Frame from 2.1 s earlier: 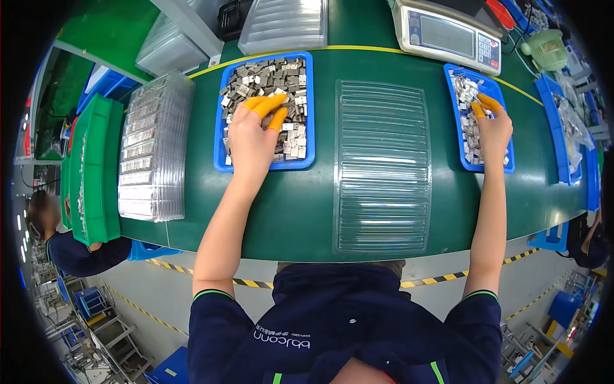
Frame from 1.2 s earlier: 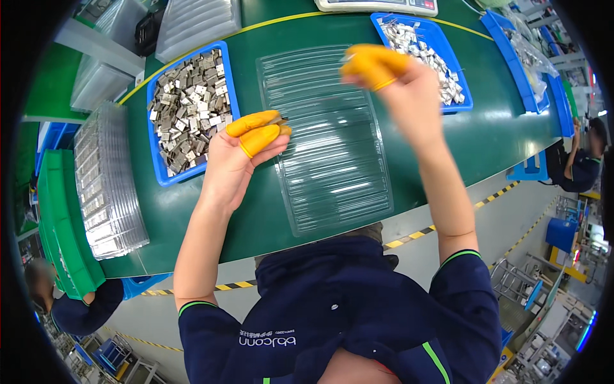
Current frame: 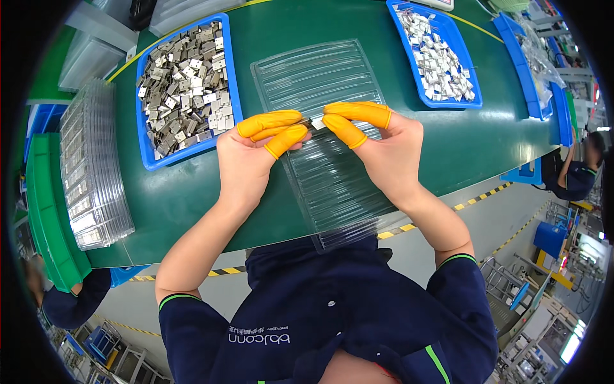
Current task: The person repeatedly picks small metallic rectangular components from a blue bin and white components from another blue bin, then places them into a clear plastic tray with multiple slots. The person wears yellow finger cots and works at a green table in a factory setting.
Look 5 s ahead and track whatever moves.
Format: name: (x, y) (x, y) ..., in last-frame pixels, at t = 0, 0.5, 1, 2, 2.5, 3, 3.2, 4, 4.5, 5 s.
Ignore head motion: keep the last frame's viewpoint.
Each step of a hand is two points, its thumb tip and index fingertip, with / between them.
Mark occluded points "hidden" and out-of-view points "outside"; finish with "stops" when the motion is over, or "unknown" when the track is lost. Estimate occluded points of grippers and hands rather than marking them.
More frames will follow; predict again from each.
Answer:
clear slotted plastic tray: (323, 147) (323, 147) (323, 147) (340, 146) stops
small rectangular metal shell: (307, 125) (324, 159) (322, 160) (270, 69) stops
white insert with wire leads: (318, 123) (335, 161) hidden hidden hidden hidden hidden hidden hidden hidden
small rectangular metal shell: hidden hidden hidden hidden hidden hidden hidden (259, 101) (272, 98) (287, 95)
white insert with wire leads: hidden hidden hidden hidden hidden hidden hidden (369, 56) (284, 125) (301, 88)
left hand: (297, 131)/(295, 114) (311, 170)/(312, 152) (312, 171)/(312, 150) (330, 188)/(311, 141) (218, 143)/(198, 113) (222, 88)/(211, 78) (216, 85)/(208, 76) (253, 106)/(256, 96) (274, 114)/(280, 99) (271, 101)/(279, 87)
right hand: (336, 125)/(335, 107) (339, 157)/(330, 138) (333, 166)/(327, 147) (294, 73)/(289, 61) (399, 10)/(406, 4) (421, 56)/(425, 49) (430, 49)/(435, 36) (379, 55)/(368, 44) (296, 114)/(283, 105) (316, 89)/(314, 68)

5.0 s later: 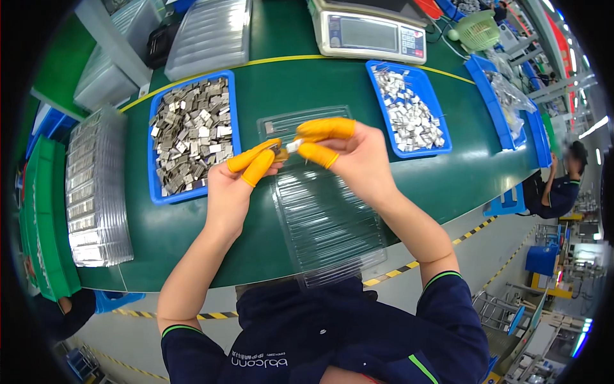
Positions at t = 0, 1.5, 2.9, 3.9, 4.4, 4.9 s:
small rectangular metal shell: (280, 152) (297, 159) hidden (277, 126) stops
white insert with wire leads: (293, 147) (302, 160) hidden hidden hidden hidden
small rectangular metal shell: hidden hidden hidden hidden (234, 128) (278, 150)
left hand: (268, 157)/(274, 145) (291, 167)/(299, 171) (266, 164)/(275, 174) (219, 142)/(214, 128) (229, 138)/(224, 129) (271, 165)/(268, 147)
right hand: (305, 148)/(304, 130) (308, 169)/(303, 153) (291, 152)/(291, 141) (397, 109)/(398, 101) (408, 93)/(414, 84) (327, 120)/(326, 110)

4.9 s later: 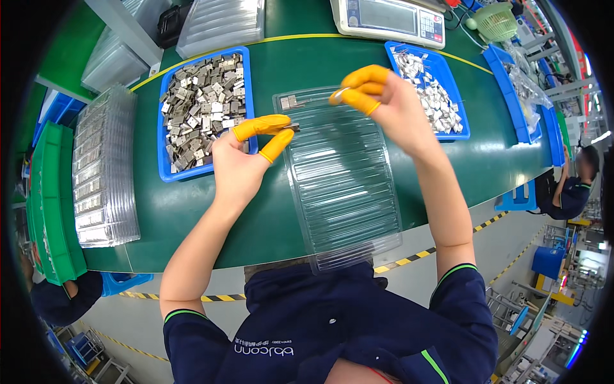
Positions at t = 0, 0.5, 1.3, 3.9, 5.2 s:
small rectangular metal shell: (293, 127) (295, 129) (302, 135) (300, 99) (300, 99)
white insert with wire leads: (339, 94) (301, 125) (308, 130) hidden hidden
left hand: (286, 140)/(283, 122) (291, 144)/(288, 125) (294, 146)/(289, 130) (227, 104)/(225, 90) (258, 120)/(255, 105)
right hand: (346, 95)/(345, 85) (309, 130)/(305, 119) (320, 137)/(315, 120) unknown

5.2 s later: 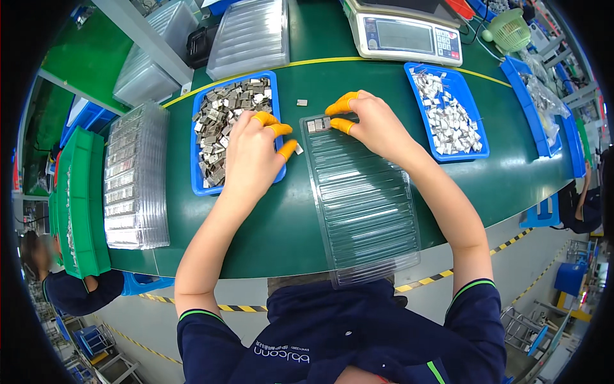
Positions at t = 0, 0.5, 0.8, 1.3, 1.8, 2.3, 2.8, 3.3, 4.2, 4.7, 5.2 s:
small rectangular metal shell: (302, 102) (302, 102) (301, 102) (305, 108) (310, 118) (306, 138) (300, 136) (326, 158) (324, 161) (320, 135) (335, 127)
left hand: (287, 142)/(283, 128) (291, 153)/(289, 138) (294, 157)/(292, 142) (265, 128)/(254, 103) (299, 131)/(301, 113) (303, 151)/(300, 133) (297, 146)/(294, 129) (322, 168)/(318, 150) (318, 172)/(315, 155) (317, 144)/(316, 132) (329, 136)/(329, 125)
right hand: (339, 122)/(337, 111) (340, 121)/(338, 113) (312, 99)/(310, 89) (298, 100)/(293, 85) (328, 132)/(324, 105) (424, 109)/(428, 99) (444, 80)/(443, 70) (455, 86)/(452, 76) (428, 98)/(429, 90) (436, 87)/(436, 74) (358, 125)/(355, 113)

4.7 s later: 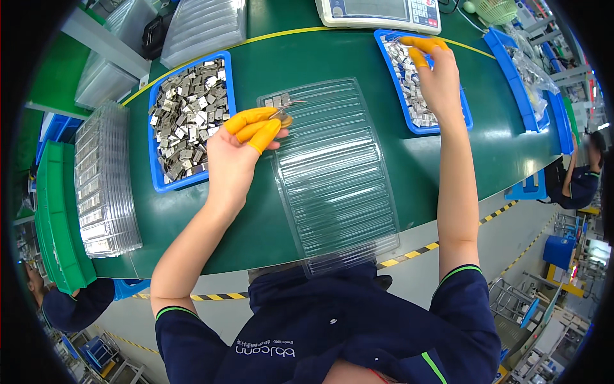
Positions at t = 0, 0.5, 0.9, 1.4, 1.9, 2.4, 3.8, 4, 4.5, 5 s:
small rectangular metal shell: (278, 114) (295, 103) (305, 117) (306, 118) (300, 106) (295, 97) stops
white insert with wire leads: hidden (305, 98) (314, 115) hidden hidden hidden hidden hidden hidden hidden
left hand: (274, 124)/(274, 111) (287, 115)/(288, 102) (295, 125)/(294, 110) (294, 125)/(296, 108) (307, 144)/(280, 105) (282, 125)/(267, 88) (217, 142)/(216, 126) (219, 137)/(217, 122) (286, 106)/(291, 94) (282, 98)/(281, 81)
right hand: (411, 54)/(411, 40) (319, 100)/(316, 86) (323, 118)/(318, 101) (314, 122)/(309, 111) (309, 102)/(309, 95) (349, 69)/(349, 60) (414, 65)/(418, 59) (414, 62)/(417, 54) (317, 101)/(314, 83) (322, 102)/(319, 93)

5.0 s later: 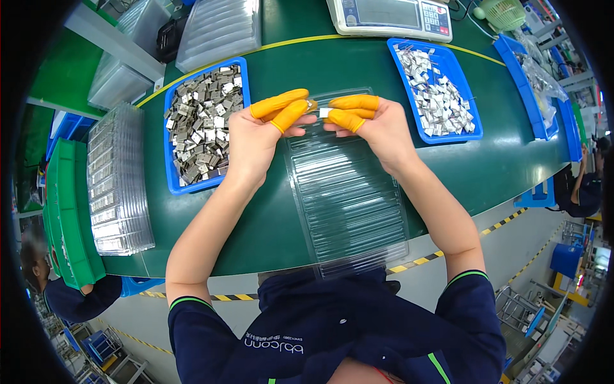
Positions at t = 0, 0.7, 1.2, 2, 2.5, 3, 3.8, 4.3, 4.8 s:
small rectangular metal shell: (312, 105) (312, 117) (324, 121) (325, 99) (319, 102) stops
small rectangular metal shell: hidden hidden hidden hidden hidden hidden hidden (290, 107) (316, 116)
white insert with wire leads: hidden hidden hidden hidden hidden hidden hidden (341, 95) (326, 114)
left hand: (300, 106)/(299, 89) (303, 114)/(303, 104) (313, 124)/(312, 112) (286, 127)/(290, 108) (227, 136)/(221, 124) (236, 153)/(232, 138) (245, 133)/(245, 117) (282, 115)/(292, 106) (305, 121)/(310, 114)
right hand: (338, 111)/(335, 102) (331, 120)/(331, 107) (335, 127)/(335, 110) (336, 96)/(338, 86) (354, 89)/(357, 80) (421, 93)/(426, 82) (417, 74)/(422, 64) (350, 97)/(353, 77) (339, 118)/(337, 105)

